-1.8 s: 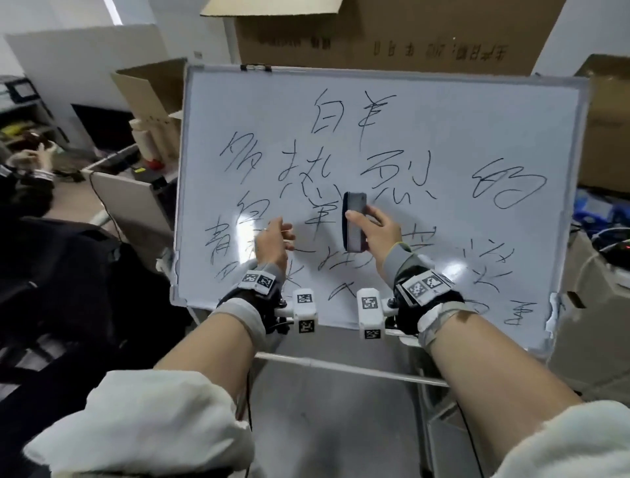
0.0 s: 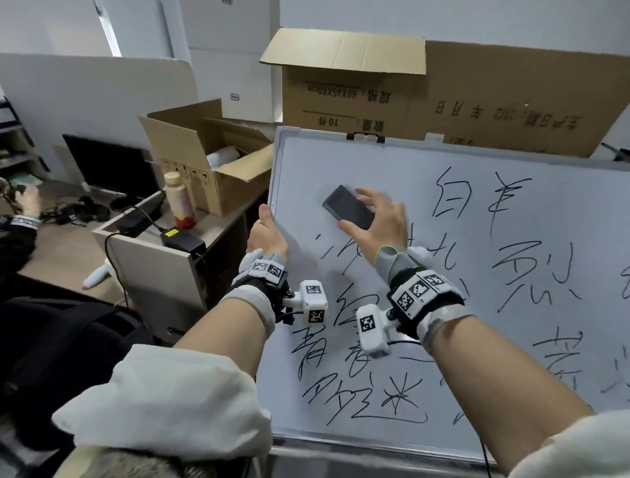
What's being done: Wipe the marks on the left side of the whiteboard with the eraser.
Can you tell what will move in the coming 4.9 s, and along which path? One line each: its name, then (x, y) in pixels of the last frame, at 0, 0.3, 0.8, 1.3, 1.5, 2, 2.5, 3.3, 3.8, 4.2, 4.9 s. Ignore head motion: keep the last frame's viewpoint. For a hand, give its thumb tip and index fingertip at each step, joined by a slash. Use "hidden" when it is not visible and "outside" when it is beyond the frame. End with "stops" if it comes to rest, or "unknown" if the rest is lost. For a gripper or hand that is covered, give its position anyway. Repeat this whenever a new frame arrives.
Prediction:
dark gray whiteboard eraser: (349, 208) (342, 216) (348, 213) (348, 235) (337, 260) (351, 227) (290, 310) (286, 370) (295, 417) (311, 383) (320, 424)
left hand: (262, 205)/(276, 232) (258, 204)/(271, 228) (261, 206)/(274, 226) (262, 212)/(274, 228) (263, 213)/(274, 228) (260, 230)/(272, 251) (259, 286)/(268, 308) (251, 329)/(251, 354) (249, 327)/(247, 355) (248, 329)/(251, 352) (251, 325)/(253, 347)
right hand: (342, 223)/(356, 193) (334, 232)/(347, 205) (337, 230)/(353, 207) (338, 252)/(356, 231) (329, 279)/(344, 252) (339, 245)/(358, 222) (283, 330)/(296, 304) (285, 393)/(286, 358) (284, 447)/(294, 411) (306, 412)/(320, 379) (316, 448)/(327, 412)

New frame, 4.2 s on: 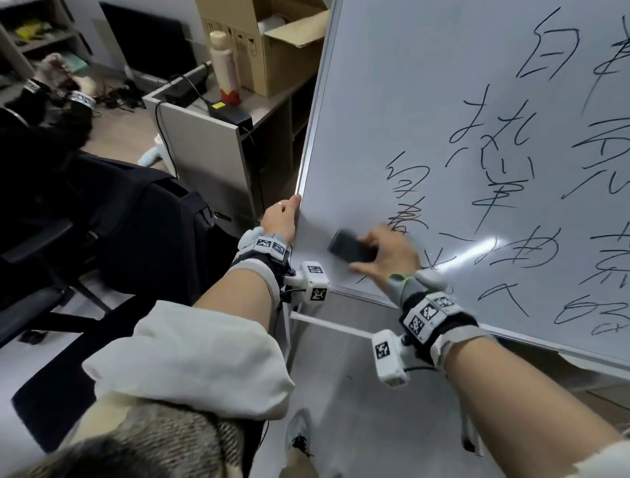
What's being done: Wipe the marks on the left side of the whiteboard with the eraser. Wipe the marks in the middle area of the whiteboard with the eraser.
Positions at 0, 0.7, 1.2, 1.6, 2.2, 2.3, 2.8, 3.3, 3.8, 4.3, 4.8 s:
dark gray whiteboard eraser: (353, 248) (358, 284) (379, 220) (404, 171) (401, 154) (458, 120) (461, 86) (594, 7) outside outside (551, 14)
left hand: (296, 196)/(298, 217) (298, 193)/(299, 215) (296, 195)/(298, 215) (301, 190)/(297, 222) (310, 133)/(313, 151) (310, 131)/(314, 153) (334, 89)/(318, 105) outside outside outside outside
right hand: (347, 272)/(362, 246) (352, 302)/(366, 277) (369, 240)/(388, 219) (391, 193)/(412, 170) (391, 175)/(413, 156) (435, 139)/(468, 126) (441, 103)/(473, 90) (570, 17)/(611, 9) outside/(590, 1) outside (529, 24)/(564, 21)

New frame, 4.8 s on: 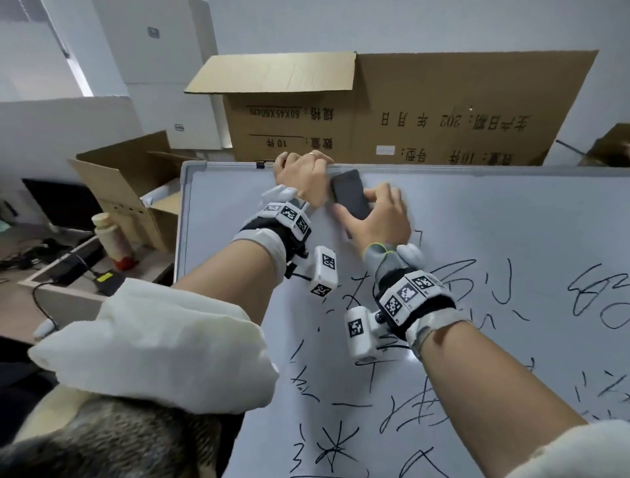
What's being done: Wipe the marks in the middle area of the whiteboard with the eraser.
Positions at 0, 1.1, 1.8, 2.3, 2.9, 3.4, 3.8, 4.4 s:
dark gray whiteboard eraser: (350, 197) (449, 239) (350, 232) (283, 285) (352, 279) (308, 314) (306, 322) (296, 341)
left hand: (314, 160)/(333, 165) (307, 162)/(316, 169) (223, 209)/(194, 193) (164, 287)/(160, 289) (161, 276)/(185, 298) (160, 274)/(181, 295) (171, 277)/(186, 295) (155, 318)/(174, 338)
right hand: (335, 207)/(364, 199) (431, 239)/(463, 244) (341, 245)/(365, 230) (276, 304)/(296, 280) (337, 290)/(368, 280) (294, 327)/(323, 314) (295, 334)/(326, 324) (276, 353)/(310, 344)

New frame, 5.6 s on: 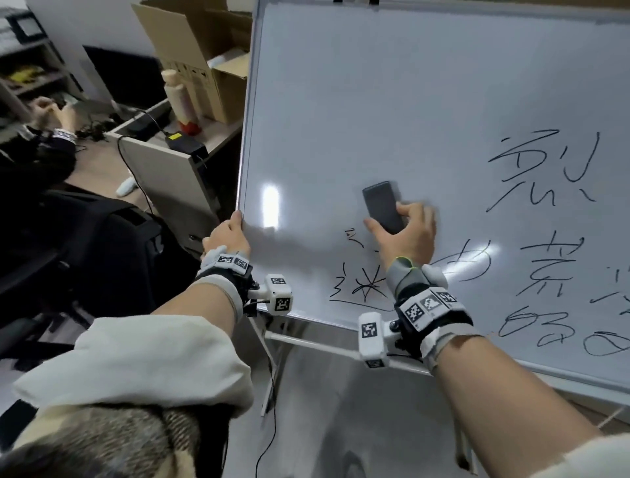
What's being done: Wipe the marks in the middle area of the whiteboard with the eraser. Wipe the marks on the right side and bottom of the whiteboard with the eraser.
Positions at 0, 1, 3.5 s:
dark gray whiteboard eraser: (384, 208) (341, 282) (438, 317)
left hand: (234, 213)/(239, 233) (239, 269)/(242, 289) (367, 336)/(358, 336)
right hand: (366, 219)/(394, 212) (329, 301)/(350, 284) (441, 339)/(442, 309)

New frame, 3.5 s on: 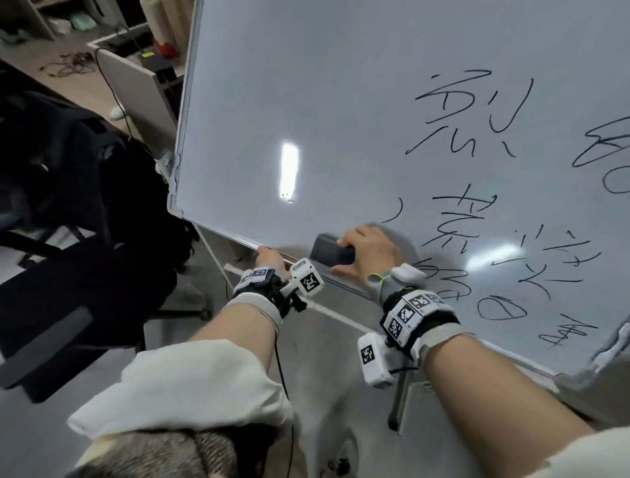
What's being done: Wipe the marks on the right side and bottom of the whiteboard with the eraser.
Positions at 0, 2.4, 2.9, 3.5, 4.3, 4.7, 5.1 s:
dark gray whiteboard eraser: (334, 251) (484, 212) (416, 307) (466, 271) (540, 229) (519, 298) (524, 327)
left hand: (268, 259)/(267, 262) (344, 293)/(351, 293) (343, 292)/(359, 296) (359, 298)/(345, 301) (393, 312)/(394, 311) (411, 306)/(416, 312) (436, 316)/(430, 327)
right hand: (330, 271)/(341, 246) (473, 240)/(494, 210) (412, 324)/(417, 293) (458, 298)/(477, 270) (529, 255)/(552, 225) (517, 320)/(527, 288) (521, 351)/(533, 320)

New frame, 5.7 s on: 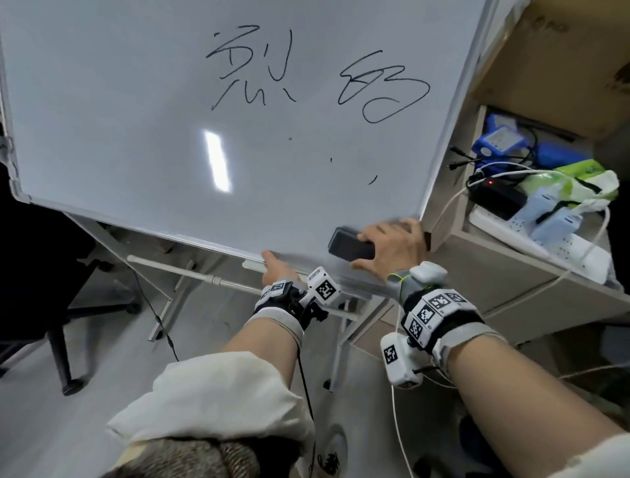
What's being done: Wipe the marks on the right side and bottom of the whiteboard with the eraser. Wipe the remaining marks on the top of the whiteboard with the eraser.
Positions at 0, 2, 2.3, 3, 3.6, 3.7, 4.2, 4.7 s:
dark gray whiteboard eraser: (352, 246) (292, 153) (319, 145) (412, 74) (327, 30) (338, 39) (352, 53) (382, 83)
right hand: (348, 268)/(363, 242) (283, 165)/(308, 155) (306, 155)/(336, 148) (399, 73)/(434, 81) (316, 37)/(346, 27) (326, 45)/(356, 38) (339, 59)/(369, 52) (370, 85)/(401, 87)

